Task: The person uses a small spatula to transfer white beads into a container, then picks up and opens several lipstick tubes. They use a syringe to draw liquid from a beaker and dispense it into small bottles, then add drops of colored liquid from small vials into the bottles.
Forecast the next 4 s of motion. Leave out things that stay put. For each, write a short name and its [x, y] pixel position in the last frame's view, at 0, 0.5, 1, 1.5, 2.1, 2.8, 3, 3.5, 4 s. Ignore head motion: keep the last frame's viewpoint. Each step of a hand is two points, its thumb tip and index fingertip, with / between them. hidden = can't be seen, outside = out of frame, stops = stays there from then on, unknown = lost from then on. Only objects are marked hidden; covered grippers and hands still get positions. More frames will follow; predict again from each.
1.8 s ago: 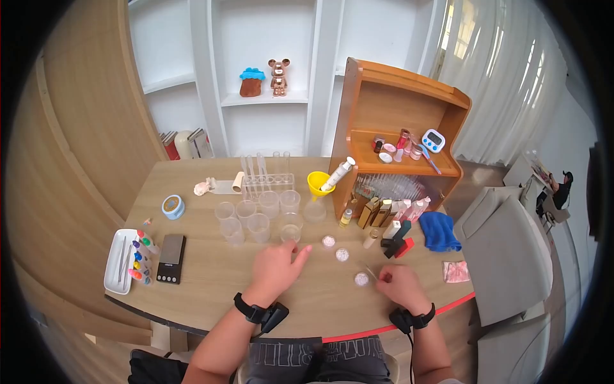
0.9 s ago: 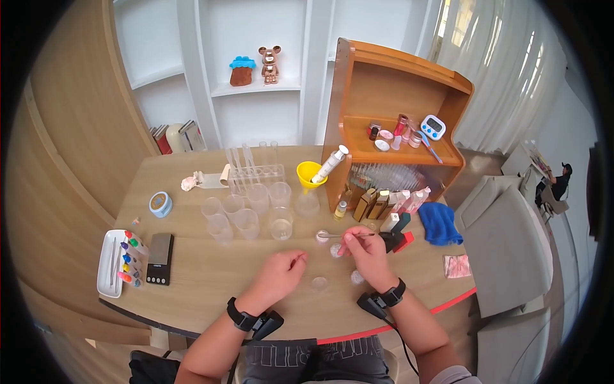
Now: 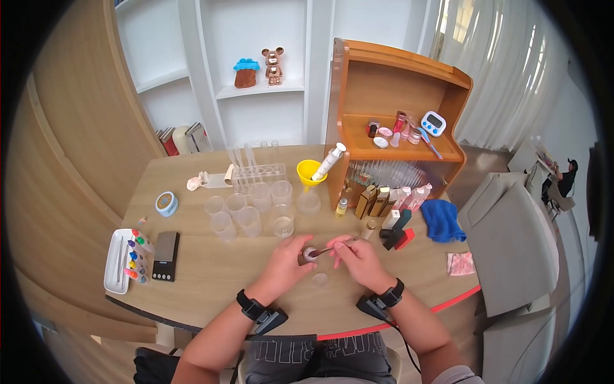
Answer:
small metal spatula: [333, 248] [350, 244] [332, 254] [340, 245] [345, 243] [354, 239] [349, 244] [343, 244] [344, 247]
left hand: [314, 266]/[311, 238] [310, 259]/[307, 238] [306, 254]/[300, 233] [309, 259]/[304, 233] stops
right hand: [336, 244]/[329, 251] [357, 230]/[347, 239] [332, 251]/[325, 253] [349, 240]/[337, 244] [354, 237]/[342, 244] [345, 236]/[343, 244] [346, 237]/[344, 247] [341, 239]/[337, 247] [343, 238]/[339, 249]

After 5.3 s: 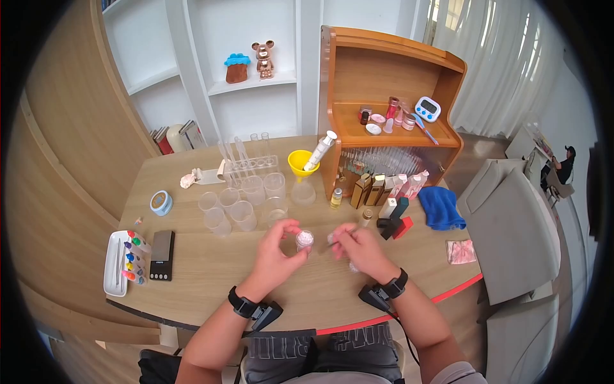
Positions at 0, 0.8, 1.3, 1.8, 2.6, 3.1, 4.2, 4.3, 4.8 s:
right hand: [336, 233]/[332, 239] [339, 230]/[335, 238] [344, 226]/[341, 234] [334, 233]/[331, 238] [346, 230]/[340, 232] [336, 239]/[331, 236] [346, 226]/[337, 230] [347, 225]/[338, 229] [333, 243]/[327, 244]

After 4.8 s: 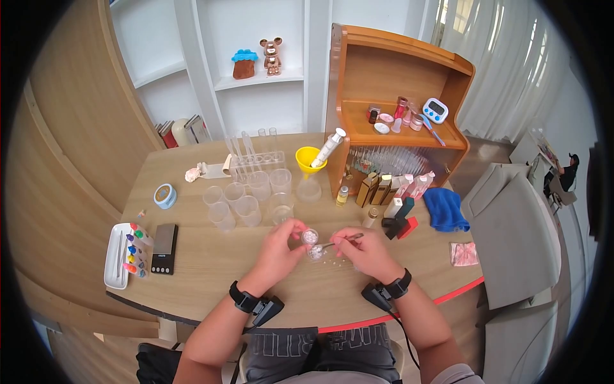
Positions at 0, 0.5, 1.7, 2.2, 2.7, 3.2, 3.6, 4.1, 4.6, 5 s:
small metal spatula: [341, 241] [341, 238] [343, 231] [341, 240] [342, 235] [342, 239] [345, 234] [347, 230] [344, 241] [341, 233]
left hand: [307, 247]/[304, 229] [310, 249]/[306, 231] [311, 250]/[306, 234] [307, 246]/[303, 230] [308, 247]/[303, 231] [312, 252]/[304, 240] [313, 253]/[302, 243] [309, 248]/[300, 236] stops
right hand: [338, 240]/[332, 242] [340, 241]/[335, 236] [347, 224]/[338, 229] [338, 238]/[332, 241] [343, 239]/[337, 236] [338, 244]/[334, 239] [343, 229]/[334, 235] [352, 223]/[343, 228] [339, 243]/[334, 244] [343, 237]/[333, 231]

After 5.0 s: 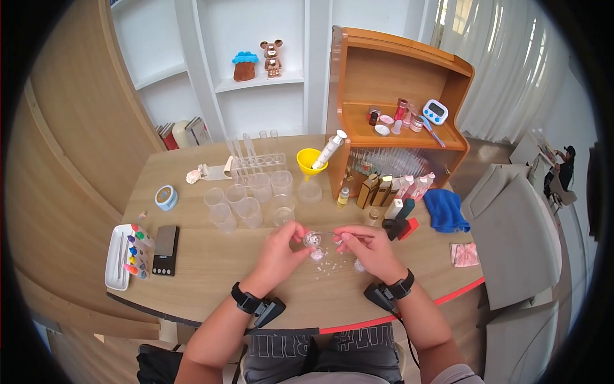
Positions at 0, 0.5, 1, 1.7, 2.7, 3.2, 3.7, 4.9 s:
right hand: [344, 238]/[334, 232] [340, 244]/[334, 238] [343, 234]/[335, 238] [352, 224]/[341, 231] [341, 241]/[333, 235] [337, 247]/[331, 240] [337, 242]/[330, 241] [340, 242]/[334, 238]

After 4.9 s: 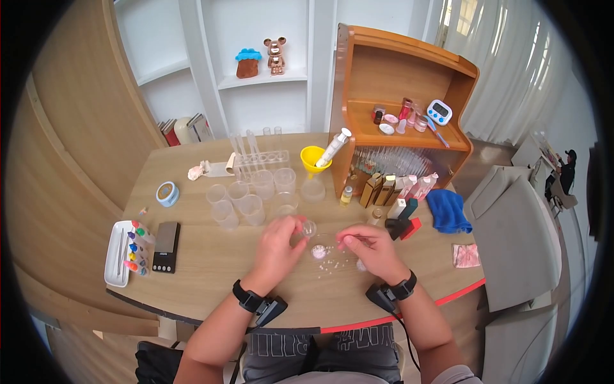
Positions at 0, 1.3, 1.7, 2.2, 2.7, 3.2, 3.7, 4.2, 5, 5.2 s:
small metal spatula: [343, 235] [350, 243] [349, 242] [346, 239] [353, 227] [347, 236] [346, 239] [350, 228] [350, 232] [356, 226]
small clear round jar: [308, 228] [314, 233] [317, 236] [323, 246] [312, 232] [310, 228] [322, 242] [316, 232] [303, 224] [301, 219]
left hand: [304, 239]/[295, 232] [311, 243]/[302, 235] [311, 244]/[304, 237] [316, 256]/[318, 246] [310, 243]/[298, 236] [306, 239]/[297, 233] [313, 252]/[311, 247] [314, 245]/[301, 239] [307, 236]/[290, 236] [301, 231]/[286, 225]
right hand: [343, 241]/[337, 236] [341, 246]/[336, 238] [340, 245]/[335, 239] [343, 233]/[334, 240] [359, 219]/[342, 226] [344, 240]/[338, 238] [342, 236]/[333, 240] [359, 219]/[342, 225] [347, 230]/[339, 236] [353, 222]/[348, 227]

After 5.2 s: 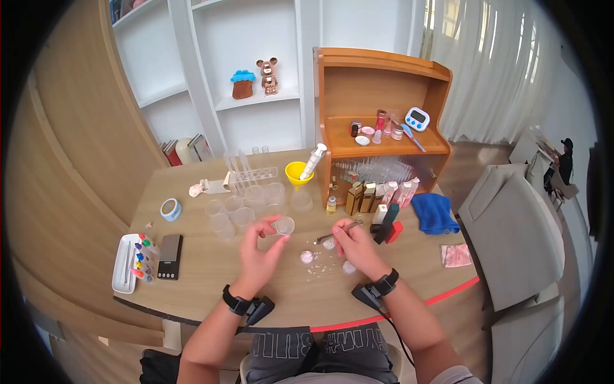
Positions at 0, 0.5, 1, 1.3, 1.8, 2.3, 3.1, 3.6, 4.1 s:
small clear round jar: [285, 226] [269, 249] stops
left hand: [285, 236]/[271, 231] [271, 258]/[262, 244] [257, 217]/[251, 223] [254, 225]/[250, 235] [266, 232]/[255, 240] [265, 231]/[255, 240] [273, 241]/[264, 239] [306, 267]/[309, 245] [304, 261]/[303, 242]
right hand: [335, 228]/[331, 233] [331, 233]/[324, 234] [332, 233]/[327, 236] [333, 231]/[328, 236] [334, 230]/[330, 234] [333, 231]/[329, 235] [338, 230]/[334, 237] [348, 215]/[342, 230] [348, 215]/[342, 229]

